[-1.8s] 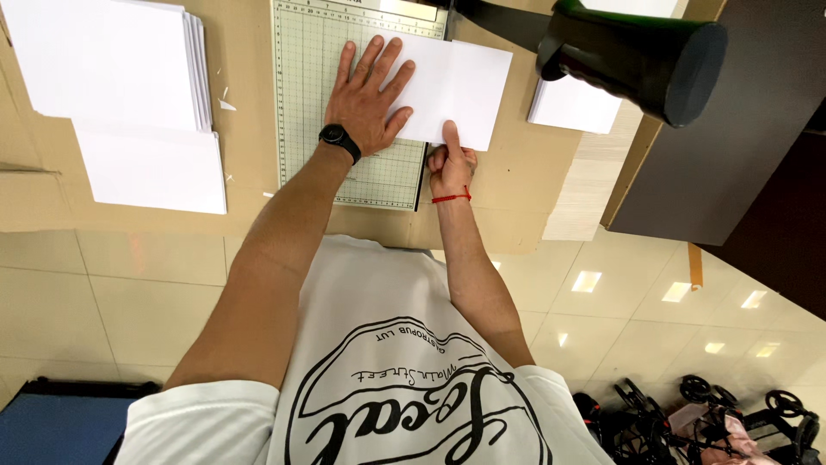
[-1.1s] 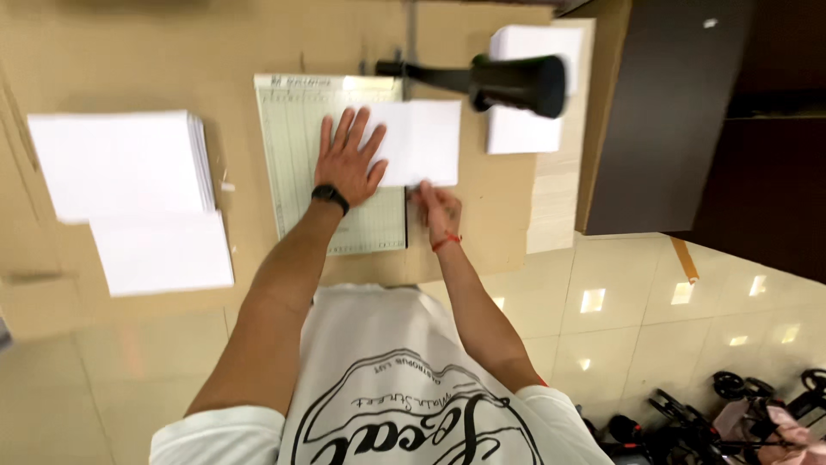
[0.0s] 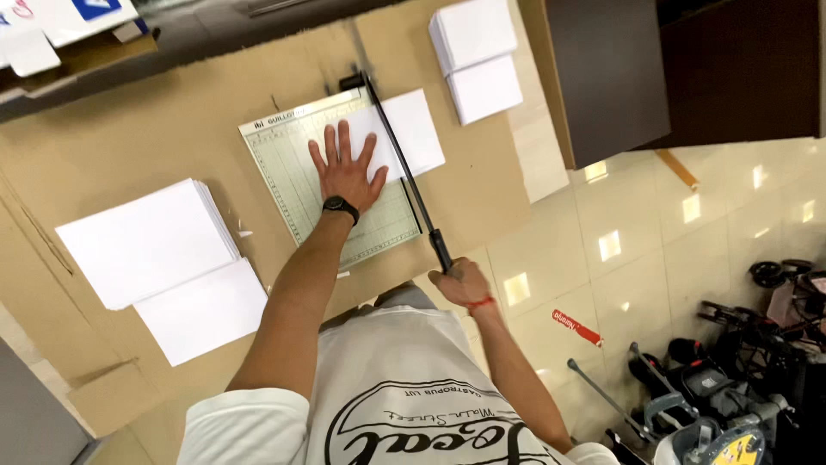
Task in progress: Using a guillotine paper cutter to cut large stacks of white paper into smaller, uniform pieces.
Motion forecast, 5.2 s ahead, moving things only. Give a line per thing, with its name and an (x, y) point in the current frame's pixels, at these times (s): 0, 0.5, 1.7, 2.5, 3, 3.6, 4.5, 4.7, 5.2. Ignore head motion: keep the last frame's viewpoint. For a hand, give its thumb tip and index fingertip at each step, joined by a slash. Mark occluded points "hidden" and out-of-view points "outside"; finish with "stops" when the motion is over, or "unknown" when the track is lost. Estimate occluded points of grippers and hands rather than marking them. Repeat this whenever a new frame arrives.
black guillotine blade lever: (407, 174) (434, 181) (417, 5) stops
thin bunch of white paper sheets: (385, 142) (385, 144) (404, 136) stops
thin bunch of white paper sheets: (203, 311) (203, 311) (203, 311) (183, 320) (180, 321) (183, 318) (172, 312) (171, 310) (175, 315)
left hand: (385, 169)/(374, 136) (385, 173)/(372, 139) (373, 232)/(354, 207) (260, 357)/(251, 347) (229, 341)/(195, 337) (224, 348)/(193, 342) (188, 353)/(161, 342) (184, 356)/(163, 343) (182, 348)/(166, 343)
right hand: (429, 288)/(443, 298) (452, 291)/(467, 280) (426, 146)/(438, 139) (252, 325)/(234, 313) (244, 321)/(222, 310) (243, 321)/(217, 305) (209, 333)/(211, 302) (211, 331)/(211, 302) (214, 340)/(215, 297)

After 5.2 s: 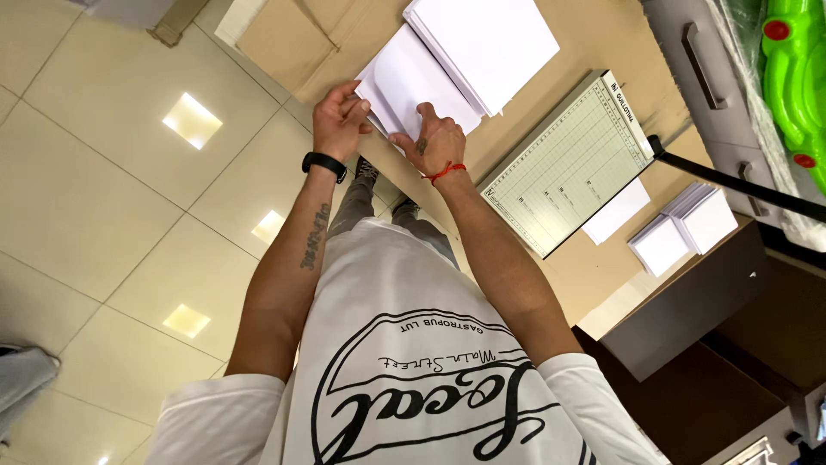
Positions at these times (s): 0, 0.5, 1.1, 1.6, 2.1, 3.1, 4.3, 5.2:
thin bunch of white paper sheets: (416, 88) (420, 88) (419, 88) (419, 87) (418, 93) (455, 123) (565, 207) (615, 201)
left hand: (368, 103)/(361, 83) (369, 102)/(362, 79) (384, 130)/(390, 118) (383, 125)/(388, 115) (357, 121)/(352, 108) (418, 132)/(417, 134) (529, 164)/(517, 170) (574, 177)/(606, 167)
right hand: (389, 132)/(422, 112) (389, 135)/(420, 113) (392, 141)/(419, 113) (396, 142)/(419, 114) (398, 139)/(419, 114) (464, 174)/(475, 152) (564, 236)/(566, 235) (607, 224)/(599, 225)

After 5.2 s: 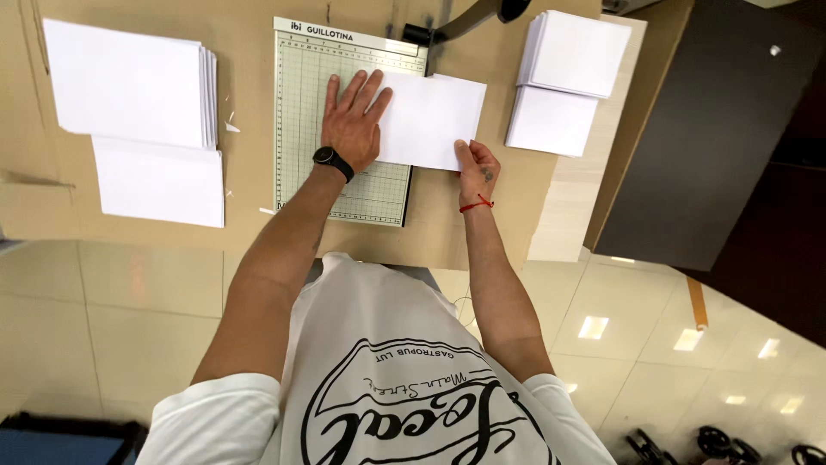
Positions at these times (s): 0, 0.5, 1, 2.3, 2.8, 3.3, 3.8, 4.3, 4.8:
black guillotine blade lever: (475, 15) (475, 15) (475, 15) (471, 88) (421, 153) (437, 174) (503, 17) stops
thin bunch of white paper sheets: (416, 120) (419, 118) (416, 118) (431, 127) (429, 114) (430, 118) (432, 115) (439, 115) (460, 122)
left hand: (372, 123)/(389, 91) (383, 121)/(391, 85) (388, 122)/(391, 85) (413, 148)/(416, 100) (408, 140)/(415, 96) (406, 144)/(412, 97) (412, 142)/(416, 96) (432, 139)/(435, 95) (385, 209)/(380, 171)
right hand: (458, 139)/(461, 142) (459, 140)/(462, 151) (458, 140)/(460, 143) (475, 93)/(498, 84) (389, 255)/(393, 265) (457, 266)/(407, 238) (441, 126)/(432, 116) (435, 152)/(433, 151) (472, 164)/(472, 167)

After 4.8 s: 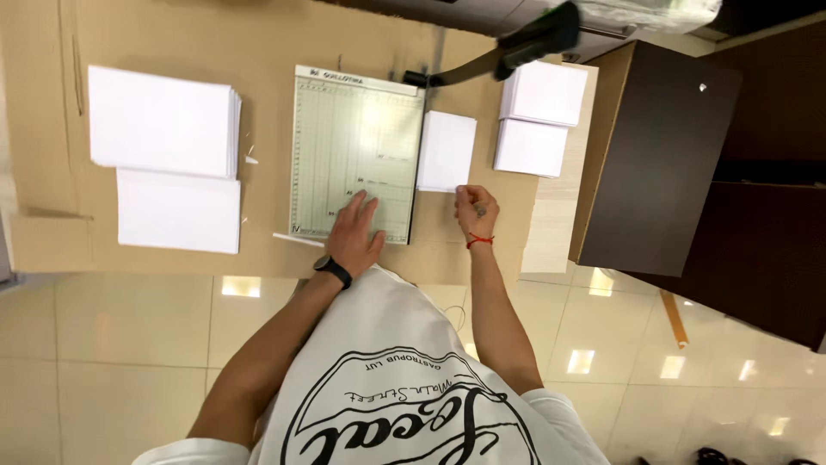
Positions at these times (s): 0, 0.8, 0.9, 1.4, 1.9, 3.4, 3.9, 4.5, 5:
thin bunch of white paper sheets: (178, 211) (178, 211) (178, 211) (159, 201) (146, 207) (150, 194) (147, 199) (149, 200) (159, 210)
left hand: (382, 231)/(376, 196) (220, 270)/(201, 257) (191, 266)/(168, 253) (157, 250)/(113, 227) (137, 252)/(106, 238) (144, 244)/(130, 221) (127, 232)/(116, 224) (124, 239)/(106, 235) (174, 231)/(176, 224)
right hand: (459, 187)/(458, 190) (215, 258)/(204, 224) (219, 255)/(205, 221) (227, 246)/(204, 216) (199, 235)/(192, 221) (167, 226)/(195, 207) (172, 238)/(196, 205) (184, 237)/(198, 205) (180, 250)/(198, 222)

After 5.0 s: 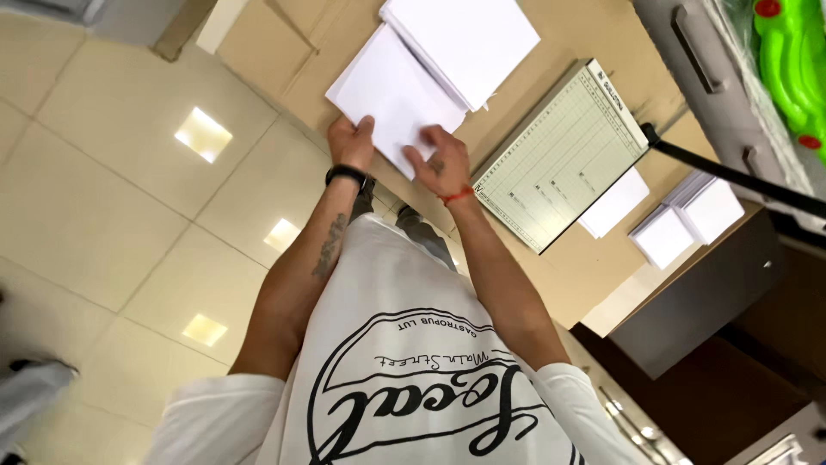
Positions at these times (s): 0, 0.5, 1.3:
thin bunch of white paper sheets: (394, 101) (463, 148) (554, 196)
left hand: (371, 121)/(371, 113) (422, 147)/(419, 135) (531, 169)/(544, 170)
right hand: (397, 153)/(416, 134) (491, 182)/(491, 182) (567, 225)/(571, 219)

